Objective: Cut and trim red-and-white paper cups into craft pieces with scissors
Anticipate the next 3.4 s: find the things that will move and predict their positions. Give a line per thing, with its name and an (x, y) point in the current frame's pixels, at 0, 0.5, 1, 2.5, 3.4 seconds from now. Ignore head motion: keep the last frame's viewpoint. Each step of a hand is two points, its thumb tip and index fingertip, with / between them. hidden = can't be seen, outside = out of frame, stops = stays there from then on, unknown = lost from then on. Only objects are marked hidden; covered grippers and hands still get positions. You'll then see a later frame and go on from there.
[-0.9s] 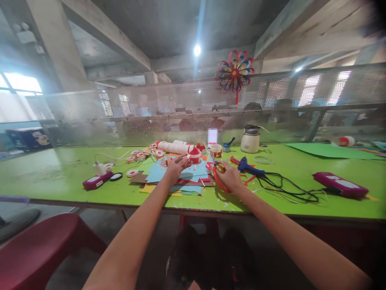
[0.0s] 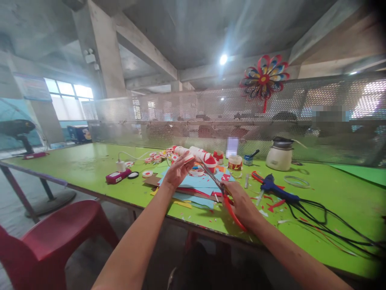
short white paper cup base: (190, 157) (193, 160) (194, 163) (193, 163) (224, 163)
left hand: (185, 160)/(189, 152) (189, 163)/(193, 154) (191, 163)/(196, 159) (192, 160)/(193, 161) (223, 161)/(227, 157)
right hand: (223, 196)/(219, 187) (216, 199)/(218, 191) (217, 197)/(219, 190) (224, 196)/(227, 191) (225, 191)/(222, 190)

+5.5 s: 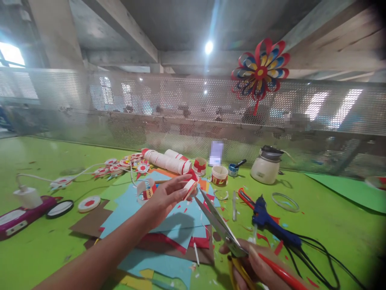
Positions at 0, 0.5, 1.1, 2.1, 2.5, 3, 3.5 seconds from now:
red-handled scissors: hidden hidden (236, 248) (235, 251) (234, 252) (234, 255) (235, 258)
short white paper cup base: (191, 188) (189, 190) (187, 188) (188, 192) (188, 195) (188, 195) (189, 198)
left hand: (187, 191)/(192, 177) (188, 197)/(192, 181) (186, 196)/(192, 178) (186, 201)/(193, 185) (185, 202)/(195, 185) (184, 204)/(196, 187) (186, 206)/(198, 189)

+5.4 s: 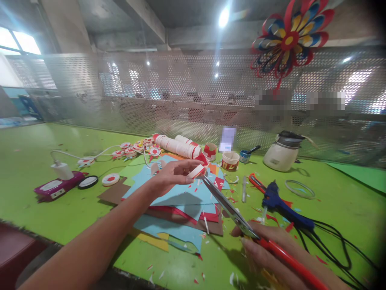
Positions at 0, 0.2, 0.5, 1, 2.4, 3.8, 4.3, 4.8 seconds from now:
short white paper cup base: (197, 172) (198, 175) (199, 176) (199, 177) (199, 178) (200, 178) (199, 173) (205, 174)
left hand: (193, 183)/(202, 166) (193, 186)/(205, 168) (193, 186)/(206, 169) (194, 187)/(207, 170) (194, 188)/(207, 171) (196, 184)/(208, 172) (197, 185)/(204, 166) (210, 186)/(210, 166)

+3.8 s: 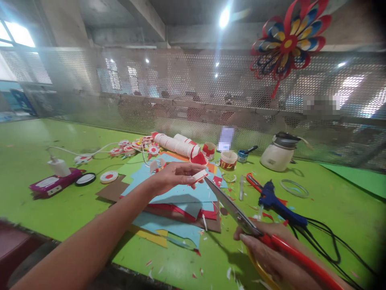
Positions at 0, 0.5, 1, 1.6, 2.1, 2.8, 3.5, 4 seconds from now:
left hand: (196, 182)/(208, 170) (197, 182)/(204, 164) (210, 184)/(210, 165) stops

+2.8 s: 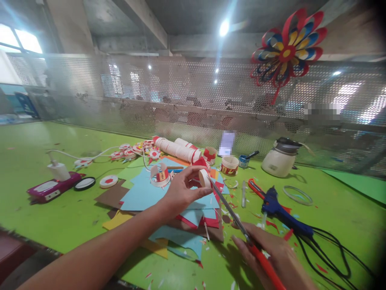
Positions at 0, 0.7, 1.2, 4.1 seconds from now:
short white paper cup base: (204, 179) (205, 178) (206, 178) (196, 186)
left hand: (213, 191)/(207, 172) (214, 191)/(208, 168) (214, 191)/(208, 168) (195, 172)/(206, 187)

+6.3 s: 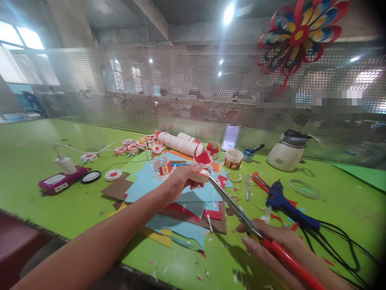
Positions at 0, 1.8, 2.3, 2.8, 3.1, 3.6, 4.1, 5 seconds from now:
left hand: (202, 164)/(208, 178) (203, 173)/(211, 167) (204, 174)/(212, 169) (204, 174)/(211, 167) (202, 177)/(210, 164) (200, 174)/(208, 161) (210, 180)/(211, 157) (209, 180)/(207, 155)

